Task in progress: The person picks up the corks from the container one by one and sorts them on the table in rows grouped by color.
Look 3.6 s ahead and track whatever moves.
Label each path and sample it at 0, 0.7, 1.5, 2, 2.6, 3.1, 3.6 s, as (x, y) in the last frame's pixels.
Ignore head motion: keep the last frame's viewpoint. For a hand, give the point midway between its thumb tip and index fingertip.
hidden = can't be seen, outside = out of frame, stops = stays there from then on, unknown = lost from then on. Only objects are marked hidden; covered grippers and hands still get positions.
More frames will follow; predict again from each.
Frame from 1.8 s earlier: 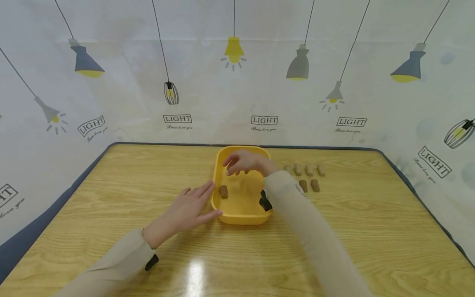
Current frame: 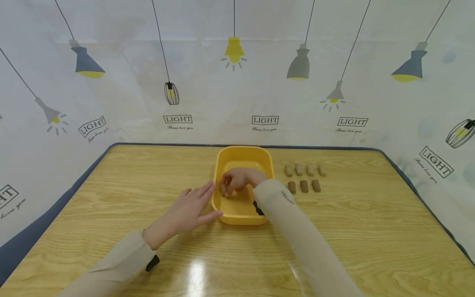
brown cork: (223, 190) (230, 174) (249, 172) (267, 172) (297, 177) (316, 184) (328, 186)
right hand: (226, 189) (231, 175) (250, 170) (266, 171) (293, 175) (312, 182) (323, 182)

